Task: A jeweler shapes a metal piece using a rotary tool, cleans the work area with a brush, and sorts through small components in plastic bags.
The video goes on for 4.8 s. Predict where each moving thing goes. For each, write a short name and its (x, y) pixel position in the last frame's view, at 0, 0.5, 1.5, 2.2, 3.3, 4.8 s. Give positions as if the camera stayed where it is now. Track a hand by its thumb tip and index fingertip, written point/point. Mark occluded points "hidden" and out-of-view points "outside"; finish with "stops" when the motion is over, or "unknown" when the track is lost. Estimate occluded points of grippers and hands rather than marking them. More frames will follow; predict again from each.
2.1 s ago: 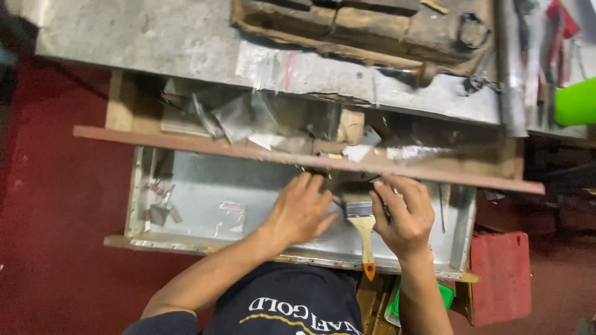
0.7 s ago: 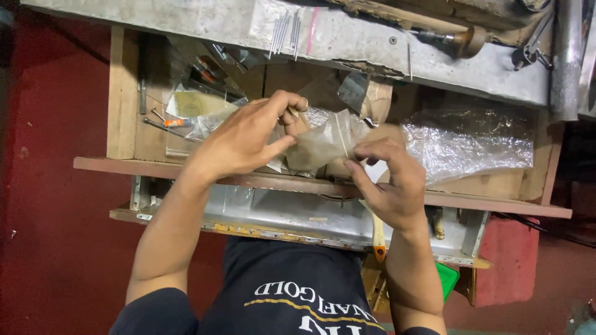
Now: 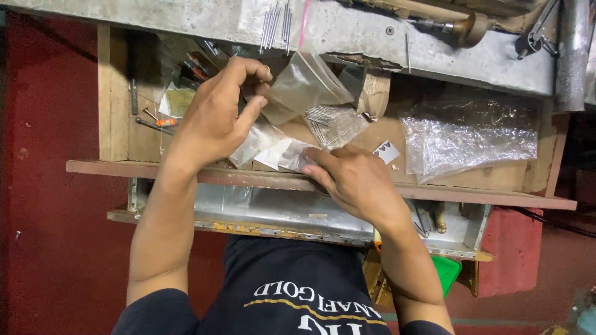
wooden drawer: (321, 135) (321, 135) (337, 117) hidden hidden hidden
cloudy plastic zip bag: (303, 88) (314, 97) (314, 94) hidden hidden hidden
small clear bag with pink seal: (293, 155) (298, 154) hidden hidden (356, 165) (385, 161)
left hand: (263, 99)/(264, 76) (276, 93)/(271, 85) (253, 183)/(234, 174) (255, 114)/(239, 101) (351, 164)/(339, 151) (346, 154)/(337, 129)
right hand: (305, 171)/(311, 156) (297, 159)/(296, 151) (434, 185)/(429, 186) (447, 125)/(447, 133) (377, 154)/(374, 161) (383, 185)/(380, 165)

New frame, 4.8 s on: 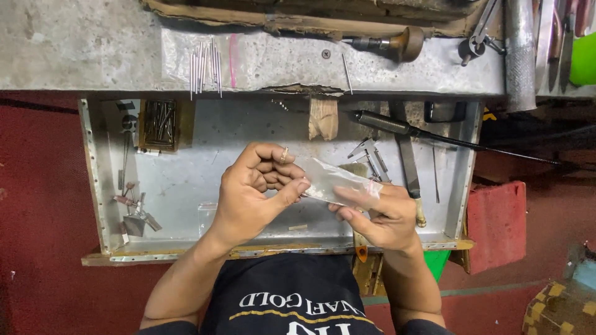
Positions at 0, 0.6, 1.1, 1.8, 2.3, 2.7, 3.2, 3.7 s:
small clear bag with pink seal: (340, 186) (331, 194) (309, 212) (306, 219) (309, 222) (240, 158) (112, 40) (125, 16)
left hand: (300, 183)/(288, 159) (299, 184)/(292, 162) (330, 247)/(321, 173) (318, 231)/(314, 189) (325, 231)/(317, 196) (332, 219)/(332, 198) (156, 40)/outside (69, 142)/(87, 122)
right hand: (341, 210)/(335, 191) (327, 204)/(325, 198) (312, 218)/(326, 224) (346, 225)/(319, 212) (345, 221)/(318, 214) (324, 210)/(323, 211) (352, 115)/(356, 108) (318, 135)/(309, 145)

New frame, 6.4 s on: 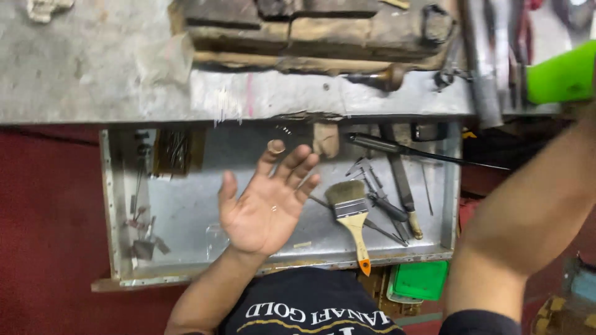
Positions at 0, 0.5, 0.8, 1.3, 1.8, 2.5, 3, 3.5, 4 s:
tiny gemstone: (274, 209) (298, 212) (302, 216) (304, 213) (304, 216) (306, 218) stops
left hand: (228, 172)/(281, 148) (254, 173)/(312, 143) (261, 179)/(319, 149) (258, 177)/(316, 148) (258, 180)/(317, 149) (261, 181)/(323, 150) (262, 182)/(325, 151) (261, 183)/(323, 152) (258, 178)/(321, 150)
right hand: (583, 42)/(533, 49) (326, 239)/(338, 217) (328, 232)/(334, 214) (335, 231)/(340, 217) (338, 232)/(341, 217) (335, 238)/(339, 219) (335, 239)/(337, 218) (333, 240)/(336, 219) (341, 229)/(333, 215)

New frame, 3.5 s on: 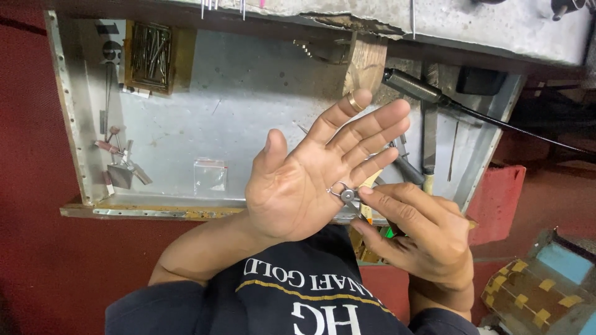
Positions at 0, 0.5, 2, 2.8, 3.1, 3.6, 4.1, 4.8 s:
left hand: (275, 131)/(367, 98) (269, 121)/(360, 94) (271, 118)/(355, 95) (271, 143)/(353, 95) (272, 170)/(338, 101) (242, 149)/(315, 91) (236, 132)/(296, 102) (244, 133)/(281, 114)
right hand: (355, 215)/(364, 191) (369, 205)/(363, 186) (364, 223)/(371, 189) (346, 193)/(352, 186) (321, 189)/(323, 184) (307, 172)/(316, 176) (461, 69)/(456, 83) (472, 54)/(461, 37)

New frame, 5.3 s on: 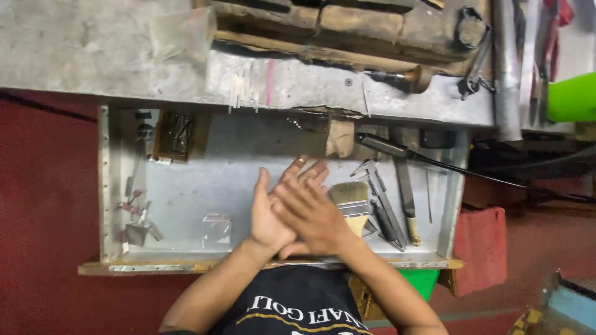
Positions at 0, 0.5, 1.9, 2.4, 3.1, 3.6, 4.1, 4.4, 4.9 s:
amber box of rotary burs: (174, 136) (174, 136) (332, 217) (338, 224) (335, 229) (330, 233) (303, 219) (305, 222) (300, 219)
left hand: (261, 168)/(305, 154) (192, 160)/(155, 145) (327, 258)/(290, 204) (324, 270)/(319, 205) (316, 274)/(306, 213) (308, 273)/(309, 203) (272, 187)/(294, 162) (269, 190)/(299, 164) (266, 184)/(295, 160)
right hand: (279, 252)/(272, 203) (325, 198)/(325, 186) (360, 236)/(370, 215) (352, 230)/(335, 220) (373, 232)/(376, 216) (360, 229)/(360, 213) (323, 250)/(333, 235) (326, 237)/(302, 220) (356, 235)/(333, 225)

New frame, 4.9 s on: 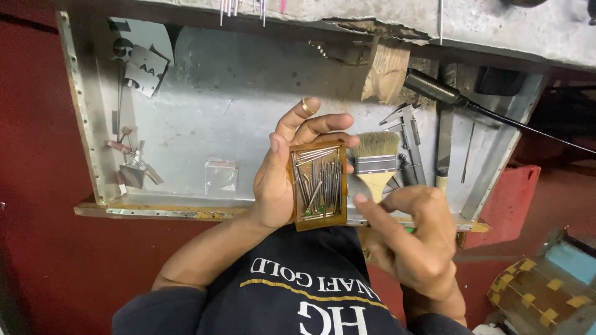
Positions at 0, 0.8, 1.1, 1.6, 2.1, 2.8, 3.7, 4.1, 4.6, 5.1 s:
amber box of rotary burs: (319, 185) (317, 183) (314, 183) (314, 187) (308, 189) (248, 132) (182, 67) (193, 61) stops
thin steel rotary bur: hidden hidden hidden hidden hidden (347, 155) (375, 162) (389, 166) (512, 47) outside
left hand: (277, 139)/(318, 106) (280, 139)/(316, 107) (281, 140)/(316, 108) (286, 142)/(320, 115) (288, 141)/(320, 117) (228, 93)/(221, 75) (184, 79)/(173, 79) (375, 166)/(367, 161) (360, 110)/(353, 94) (357, 95)/(357, 79)
right hand: (388, 209)/(360, 196) (366, 221)/(344, 196) (365, 216)/(340, 192) (330, 207)/(334, 193) (326, 201)/(323, 172) (358, 158)/(361, 159) (400, 111)/(411, 104) (379, 168)/(379, 153) outside outside

